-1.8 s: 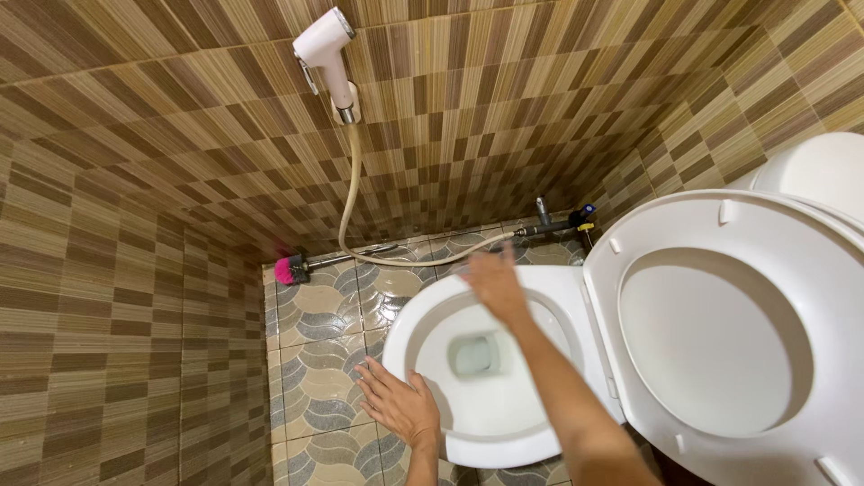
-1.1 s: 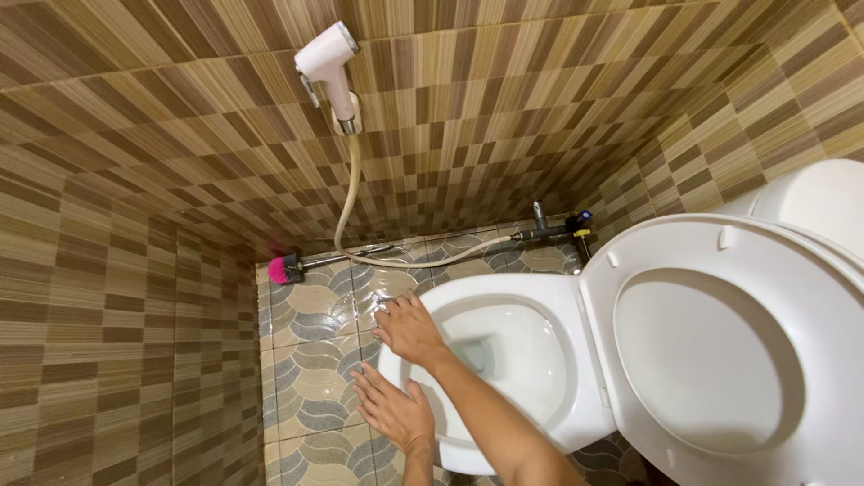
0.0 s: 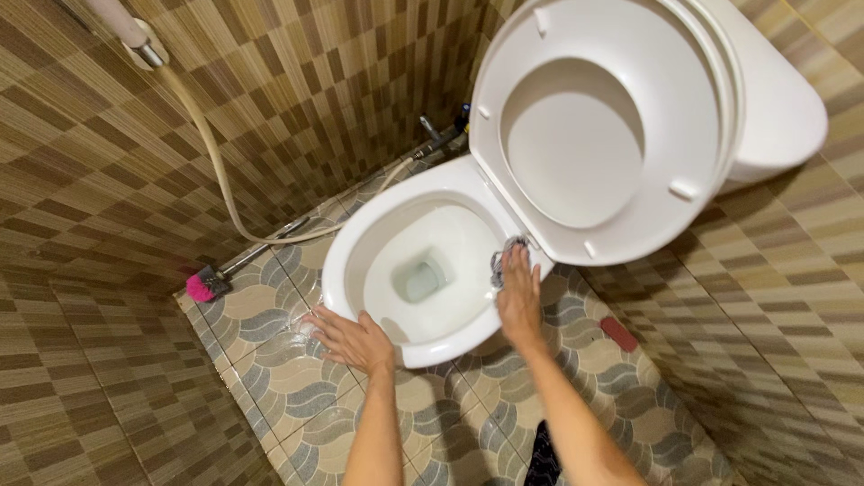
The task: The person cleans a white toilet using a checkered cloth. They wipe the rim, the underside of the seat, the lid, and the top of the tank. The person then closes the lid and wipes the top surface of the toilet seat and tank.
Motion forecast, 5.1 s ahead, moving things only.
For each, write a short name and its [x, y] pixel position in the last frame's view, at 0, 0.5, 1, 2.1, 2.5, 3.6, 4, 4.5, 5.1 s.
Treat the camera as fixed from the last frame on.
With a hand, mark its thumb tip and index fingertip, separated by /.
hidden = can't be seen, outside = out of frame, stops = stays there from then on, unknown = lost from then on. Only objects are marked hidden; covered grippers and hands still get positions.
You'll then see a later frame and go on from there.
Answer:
checkered cloth: [508, 262] [400, 349] [521, 265] [511, 298] [389, 347] [335, 252] [452, 161] [369, 212] [485, 197]
left hand: [362, 315]/[313, 309] [361, 358]/[341, 304] [359, 358]/[343, 305] [364, 360]/[343, 307] [323, 349]/[331, 300] [365, 292]/[316, 294] [370, 292]/[321, 291] [374, 297]/[323, 293] [370, 297]/[317, 290]
right hand: [513, 286]/[508, 250] [393, 366]/[391, 328] [503, 283]/[524, 249] [487, 325]/[508, 286] [397, 381]/[379, 349] [326, 268]/[336, 264] [433, 158]/[443, 162] [360, 221]/[364, 209] [500, 226]/[487, 195]

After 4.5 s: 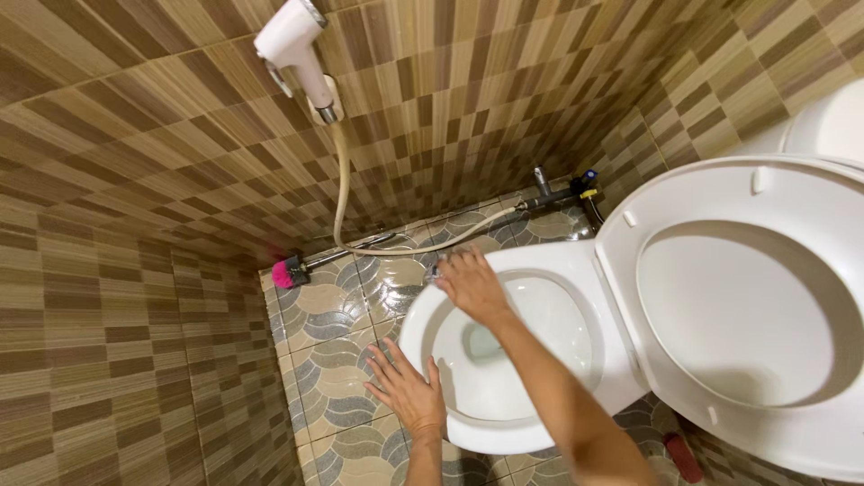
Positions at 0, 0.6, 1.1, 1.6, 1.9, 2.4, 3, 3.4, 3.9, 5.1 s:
checkered cloth: [450, 270] [573, 291] [721, 450] [787, 474] outside outside outside [568, 436] [595, 372] [530, 376]
white toilet lid: [753, 311] [753, 311] [753, 311] [730, 317] [623, 337] [519, 342] [529, 349] stops
white toilet seat ring: [751, 313] [751, 313] [751, 313] [726, 328] [533, 410] hidden hidden hidden hidden hidden
left hand: [429, 358]/[382, 340] [426, 357]/[378, 335] [417, 382]/[360, 349] [439, 422]/[354, 358] [415, 456]/[326, 388] [409, 479]/[361, 423] [491, 452]/[490, 466] [493, 425]/[494, 433] [485, 358]/[481, 363] [530, 393]/[507, 347]
right hand: [439, 278]/[445, 263] [580, 327]/[576, 291] [740, 484]/[858, 458] outside outside/[715, 474] outside/[476, 435] [567, 456]/[546, 446] [622, 423]/[619, 418] [710, 318]/[715, 344] [549, 383]/[563, 340]

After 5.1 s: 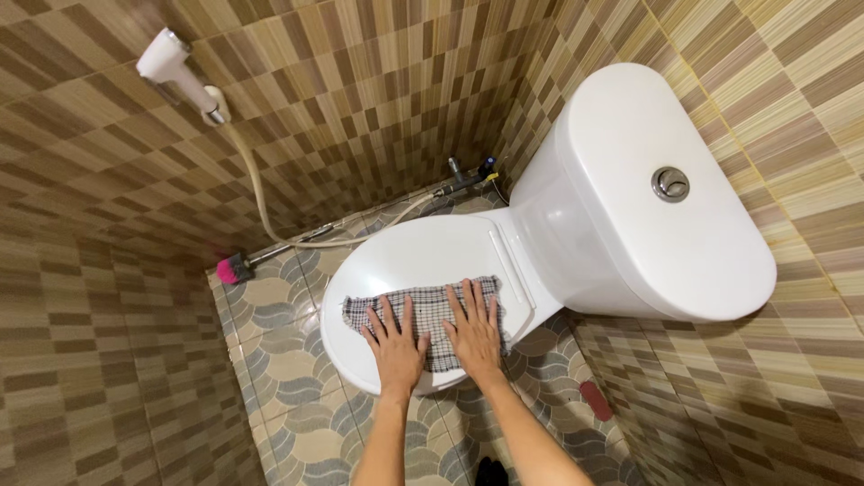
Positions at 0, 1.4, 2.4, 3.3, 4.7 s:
checkered cloth: [427, 319] [396, 354] [375, 266] [431, 236] [423, 343]
left hand: [429, 333]/[406, 297] [404, 368]/[386, 337] [347, 280]/[338, 275] [432, 226]/[414, 205] [425, 366]/[437, 336]
right hand: [442, 322]/[450, 286] [408, 368]/[404, 334] [346, 260]/[352, 248] [440, 212]/[453, 206] [435, 360]/[473, 358]

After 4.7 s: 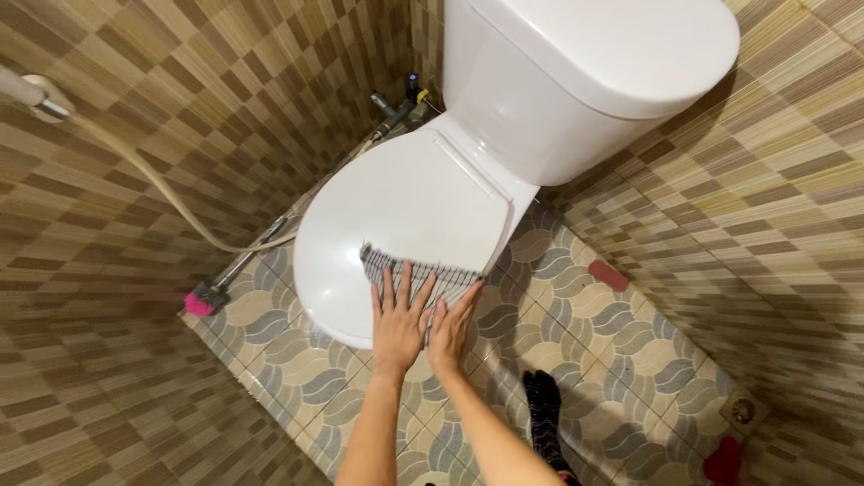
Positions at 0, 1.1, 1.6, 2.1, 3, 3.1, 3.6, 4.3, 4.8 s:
checkered cloth: [421, 286] [463, 214] [379, 288] [368, 239] [355, 260] [364, 277] [336, 272] [399, 162] [445, 181]
left hand: [431, 307]/[432, 273] [474, 232]/[471, 197] [385, 315]/[374, 286] [370, 250]/[343, 226] [355, 289]/[321, 280] [369, 312]/[336, 309] [346, 289]/[318, 286] [409, 162]/[386, 140] [471, 202]/[455, 167]
right hand: [441, 300]/[480, 284] [482, 228]/[504, 207] [385, 314]/[382, 273] [371, 239]/[356, 204] [344, 271]/[319, 245] [348, 298]/[319, 276] [324, 286]/[314, 272] [399, 145]/[409, 136] [471, 184]/[486, 159]

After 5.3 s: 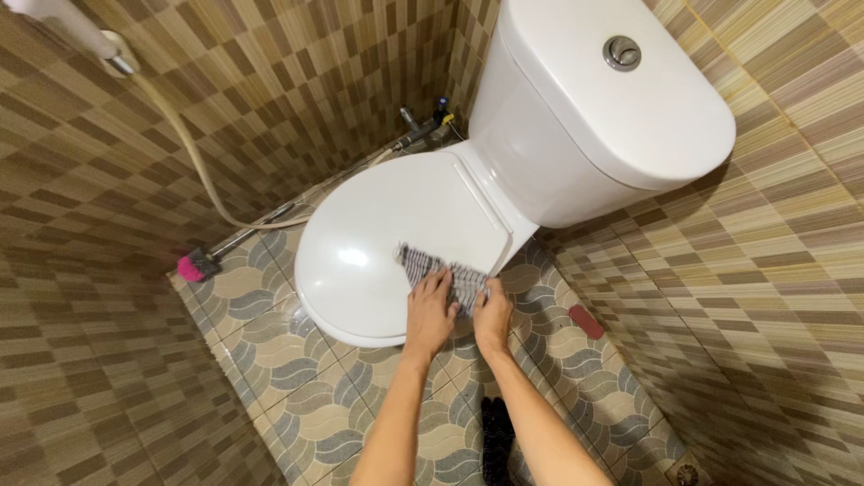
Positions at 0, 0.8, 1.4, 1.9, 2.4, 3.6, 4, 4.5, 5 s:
checkered cloth: [447, 279] [386, 267] [406, 194] [408, 174] [428, 251] [336, 217] [334, 270] [408, 302] [425, 207]
left hand: [456, 306]/[448, 272] [371, 298]/[361, 277] [415, 206]/[395, 179] [409, 167]/[396, 145] [436, 269]/[429, 239] [335, 234]/[318, 212] [342, 302]/[308, 289] [429, 321]/[390, 302] [446, 213]/[422, 187]
right hand: [481, 289]/[486, 281] [421, 272]/[420, 249] [416, 188]/[423, 155] [415, 159]/[423, 137] [443, 262]/[447, 228] [332, 214]/[329, 190] [335, 286]/[317, 255] [425, 303]/[415, 267] [450, 196]/[456, 161]

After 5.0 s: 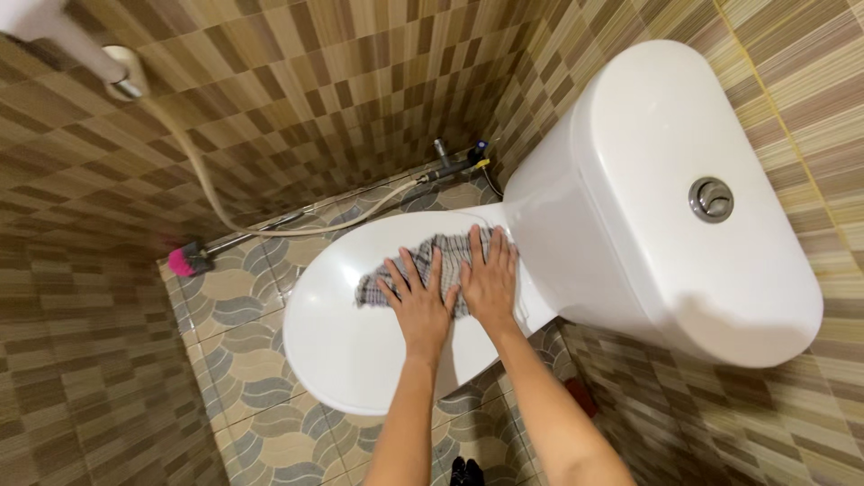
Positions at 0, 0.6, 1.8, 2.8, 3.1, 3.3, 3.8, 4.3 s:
checkered cloth: [435, 270] [450, 249] [362, 364] [483, 288] [481, 294] [444, 327] [379, 339] [402, 244]
left hand: [457, 284]/[436, 250] [476, 260]/[470, 227] [367, 388]/[375, 356] [502, 313]/[500, 283] [483, 316]/[491, 291] [433, 350]/[441, 323] [389, 371]/[383, 340] [408, 268]/[405, 238]
right hand: [464, 261]/[478, 225] [482, 261]/[495, 242] [376, 388]/[421, 396] [518, 307]/[543, 315] [503, 311]/[538, 310] [454, 338]/[491, 320] [392, 351]/[400, 308] [416, 248]/[423, 212]

